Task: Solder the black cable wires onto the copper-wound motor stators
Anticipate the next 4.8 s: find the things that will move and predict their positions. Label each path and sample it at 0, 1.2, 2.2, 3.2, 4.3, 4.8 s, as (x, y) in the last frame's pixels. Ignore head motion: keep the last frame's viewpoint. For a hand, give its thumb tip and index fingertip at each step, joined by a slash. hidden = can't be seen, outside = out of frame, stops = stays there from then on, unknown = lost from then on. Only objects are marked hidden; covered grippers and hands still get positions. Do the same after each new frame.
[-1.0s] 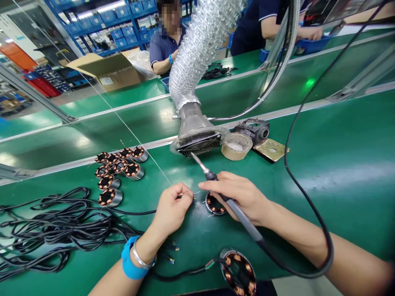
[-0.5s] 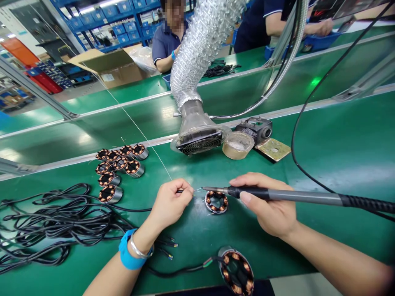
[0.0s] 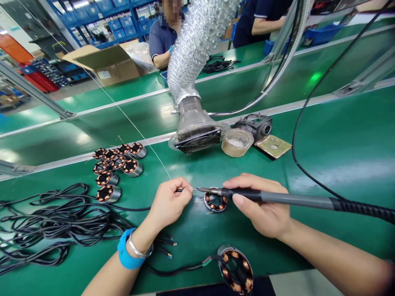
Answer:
soldering iron: (268, 197) (260, 228) (269, 224) (255, 213) (231, 209) (285, 202)
black cable: (127, 208) (127, 208) (127, 208) (128, 208) (134, 208) (134, 209)
right hand: (235, 193)/(228, 188) (231, 214)/(220, 205) (237, 212)/(225, 202) (226, 195)/(216, 183) (209, 192)/(202, 188) (247, 198)/(232, 186)

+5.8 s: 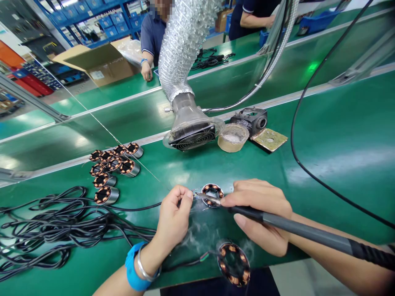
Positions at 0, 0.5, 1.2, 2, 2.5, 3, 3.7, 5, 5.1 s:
soldering iron: (268, 219) (280, 213) (273, 207) (228, 218) (233, 214) (230, 210) (227, 215) (275, 205) (274, 212)
copper-wound motor stator: (212, 196) (212, 196) (212, 196) (206, 202) (212, 199) (209, 198) (208, 201) (211, 194) (211, 194)
left hand: (191, 191)/(189, 201) (191, 191)/(189, 200) (191, 190)/(188, 202) (194, 198)/(192, 207) (198, 195)/(191, 205) (196, 192)/(189, 204) (198, 195)/(192, 208) (196, 191)/(192, 204) (196, 191)/(192, 205)
right hand: (240, 213)/(224, 207) (246, 206)/(232, 194) (239, 200)/(226, 187) (212, 203)/(198, 202) (210, 203)/(204, 198) (207, 198)/(200, 193) (209, 200)/(197, 200) (243, 201)/(236, 194) (242, 207)/(235, 199)

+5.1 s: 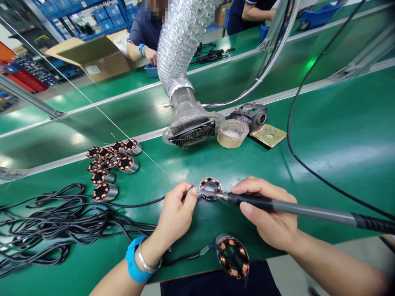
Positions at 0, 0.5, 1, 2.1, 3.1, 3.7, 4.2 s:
soldering iron: (275, 206) (282, 223) (286, 220) (280, 182) (231, 204) (229, 204) (222, 200)
left hand: (196, 187)/(191, 201) (196, 188)/(191, 202) (195, 188)/(192, 201) (194, 187)/(189, 196) (199, 195)/(193, 199) (195, 190)/(196, 197) (190, 192)/(193, 197)
right hand: (242, 201)/(235, 194) (250, 214)/(240, 202) (250, 208)/(242, 198) (252, 166)/(248, 156) (210, 194)/(203, 191) (207, 194)/(201, 189) (205, 193)/(194, 185)

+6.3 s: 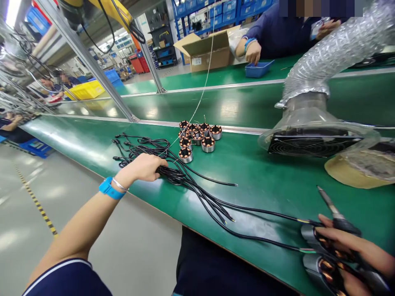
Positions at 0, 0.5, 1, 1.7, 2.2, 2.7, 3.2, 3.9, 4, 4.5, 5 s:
soldering iron: hidden hidden (261, 144) (243, 92) (243, 93) (344, 199) (353, 222) (314, 218) (320, 220) (310, 220) (310, 221)
copper-wound motor stator: hidden hidden (239, 136) (240, 106) (241, 94) (261, 91) stops
copper-wound motor stator: hidden hidden (239, 152) (237, 104) (229, 98) (250, 92) stops
black cable: (170, 173) (160, 157) (155, 74) (187, 91) stops
black cable: (173, 178) (162, 162) (158, 81) (181, 93) stops
copper-wound motor stator: hidden hidden hidden (183, 133) (183, 133) (173, 132) (256, 178) (287, 208) (287, 213) stops
copper-wound motor stator: hidden hidden hidden (184, 125) (184, 126) (168, 124) (248, 159) (257, 168) stops
left hand: (156, 173)/(164, 167) (150, 162)/(152, 153) (146, 88)/(138, 81) (164, 99)/(162, 105) (182, 132)/(181, 128) (173, 127)/(169, 128) (258, 170)/(246, 167) (246, 178)/(253, 182) (255, 179)/(259, 182) (271, 197)/(255, 199) (276, 203)/(259, 209)

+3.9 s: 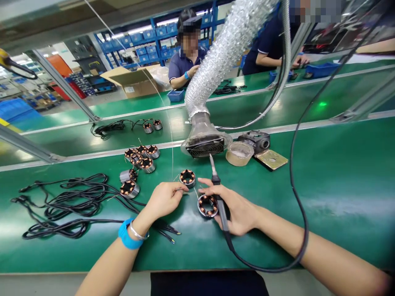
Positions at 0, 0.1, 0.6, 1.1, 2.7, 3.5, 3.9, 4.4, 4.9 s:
soldering iron: (221, 206) (224, 206) (220, 208) (221, 209) hidden (226, 214) (217, 203) (215, 208) (207, 209)
black cable: (139, 203) (139, 203) (139, 203) (139, 203) (146, 208) (142, 200) (146, 201) (150, 202) (149, 203)
left hand: (180, 191)/(188, 191) (185, 189)/(191, 189) (196, 201)/(189, 208) (199, 206)/(193, 216) (134, 206)/(135, 208) (196, 196)/(197, 205) (195, 193)/(195, 206) (193, 194)/(195, 199) (195, 200)/(194, 207)
right hand: (215, 217)/(205, 194) (212, 226)/(210, 193) (209, 221)/(207, 199) (214, 220)/(208, 200) unknown

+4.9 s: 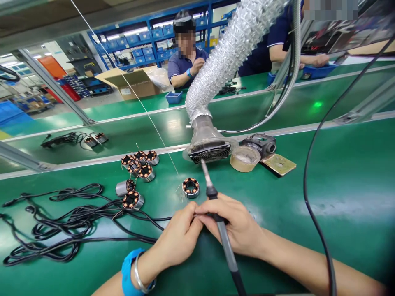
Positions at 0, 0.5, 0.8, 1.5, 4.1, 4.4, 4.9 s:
soldering iron: (222, 229) (224, 223) (226, 220) (228, 223) hidden hidden hidden
left hand: (204, 215)/(202, 222) (208, 220)/(206, 224) (207, 218)/(204, 225) (208, 205)/(200, 216) unknown
right hand: (206, 216)/(202, 211) (209, 214)/(203, 209) (211, 215)/(208, 212) (216, 210)/(207, 205) unknown

